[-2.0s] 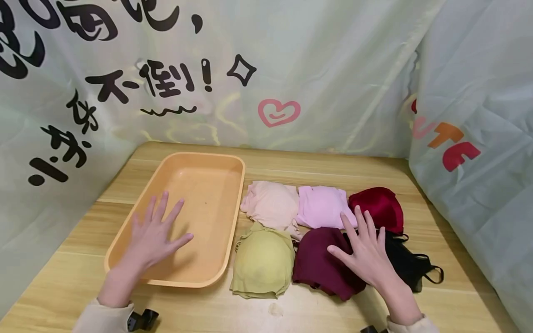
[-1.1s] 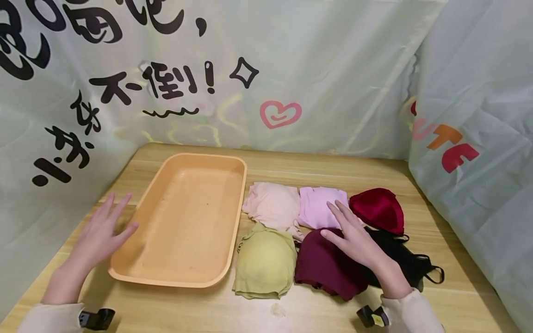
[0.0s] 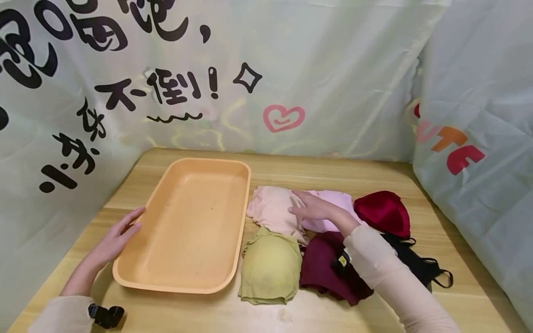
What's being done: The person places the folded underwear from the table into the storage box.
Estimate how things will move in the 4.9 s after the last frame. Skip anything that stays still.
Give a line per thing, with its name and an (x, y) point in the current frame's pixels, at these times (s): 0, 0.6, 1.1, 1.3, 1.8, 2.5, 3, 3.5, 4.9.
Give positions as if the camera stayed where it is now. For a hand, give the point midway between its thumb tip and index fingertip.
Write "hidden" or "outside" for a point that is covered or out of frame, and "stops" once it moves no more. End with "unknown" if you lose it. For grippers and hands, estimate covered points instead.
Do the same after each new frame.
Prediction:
pale peach folded bra: (275, 209) (275, 209) (274, 209) (274, 209) (276, 203) (277, 176) (269, 172) (252, 178) (223, 190)
right hand: (296, 200) (297, 198) (290, 197) (291, 196) (287, 187) (287, 160) (281, 154) (263, 160) (230, 176)

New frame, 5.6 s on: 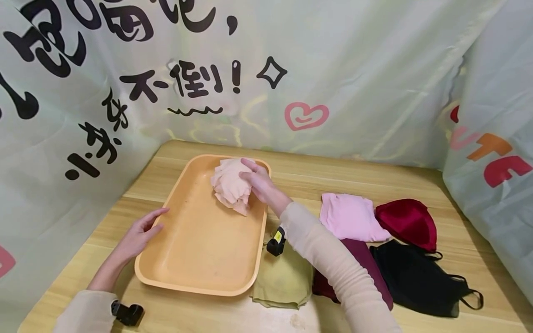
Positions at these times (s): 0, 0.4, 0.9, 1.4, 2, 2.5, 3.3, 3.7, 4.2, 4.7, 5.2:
pale peach folded bra: (232, 184) (240, 187) (244, 194) (243, 195) (237, 196) stops
right hand: (243, 167) (248, 170) (251, 176) (258, 175) (256, 175) (261, 176) (270, 184) (272, 191) (275, 198) (276, 213) (278, 224)

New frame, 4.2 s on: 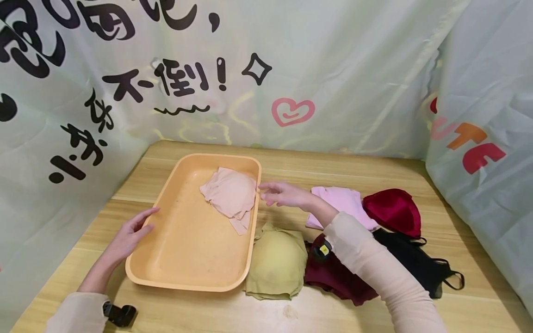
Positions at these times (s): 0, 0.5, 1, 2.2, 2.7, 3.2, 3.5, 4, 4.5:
olive green folded bra: (276, 263) (276, 263) (276, 263) (276, 262) (277, 258) (282, 246) (286, 237) (291, 222) (288, 212)
right hand: (264, 193) (266, 208) (268, 219) (278, 240) (279, 236) (277, 225) (281, 216) (290, 205) (292, 191)

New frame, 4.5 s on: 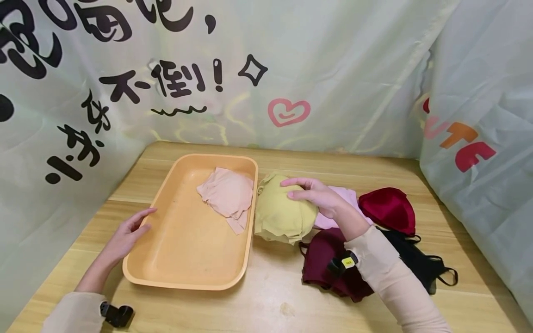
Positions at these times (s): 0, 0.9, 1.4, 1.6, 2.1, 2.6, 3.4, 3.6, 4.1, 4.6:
olive green folded bra: (284, 210) (268, 198) (253, 202) (248, 204) (234, 213) (224, 228) (216, 242) (214, 246) stops
right hand: (288, 190) (275, 177) (259, 182) (255, 184) (239, 195) (225, 213) (216, 233) (217, 235) (225, 225) (241, 216)

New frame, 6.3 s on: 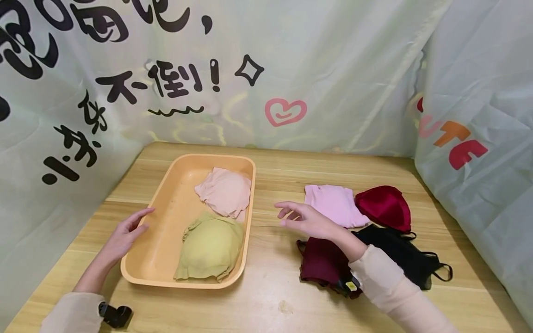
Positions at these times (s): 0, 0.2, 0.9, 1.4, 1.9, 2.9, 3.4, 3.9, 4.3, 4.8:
plum purple folded bra: (326, 264) (326, 264) (326, 264) (326, 264) (326, 264) (334, 263) (331, 269) (329, 276) (329, 281) (324, 270)
right hand: (281, 215) (286, 215) (299, 215) (309, 219) (315, 222) (331, 243) (327, 245) (325, 250) (327, 250) (325, 242)

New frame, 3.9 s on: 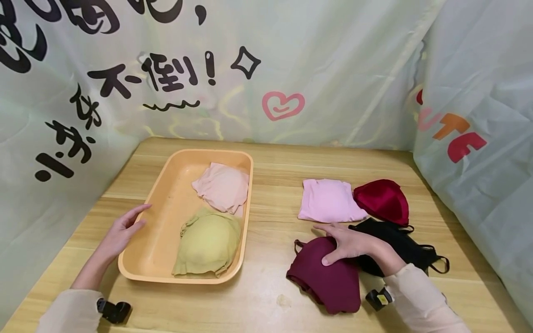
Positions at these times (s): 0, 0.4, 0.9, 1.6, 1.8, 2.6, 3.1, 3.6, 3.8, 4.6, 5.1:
plum purple folded bra: (326, 273) (326, 277) (320, 267) (316, 263) (314, 251) (301, 204) (288, 189) (276, 182) (270, 178) (253, 173) (236, 171)
right hand: (323, 245) (325, 245) (322, 237) (324, 239) (323, 229) (323, 188) (314, 172) (300, 164) (295, 160) (278, 157) (261, 156)

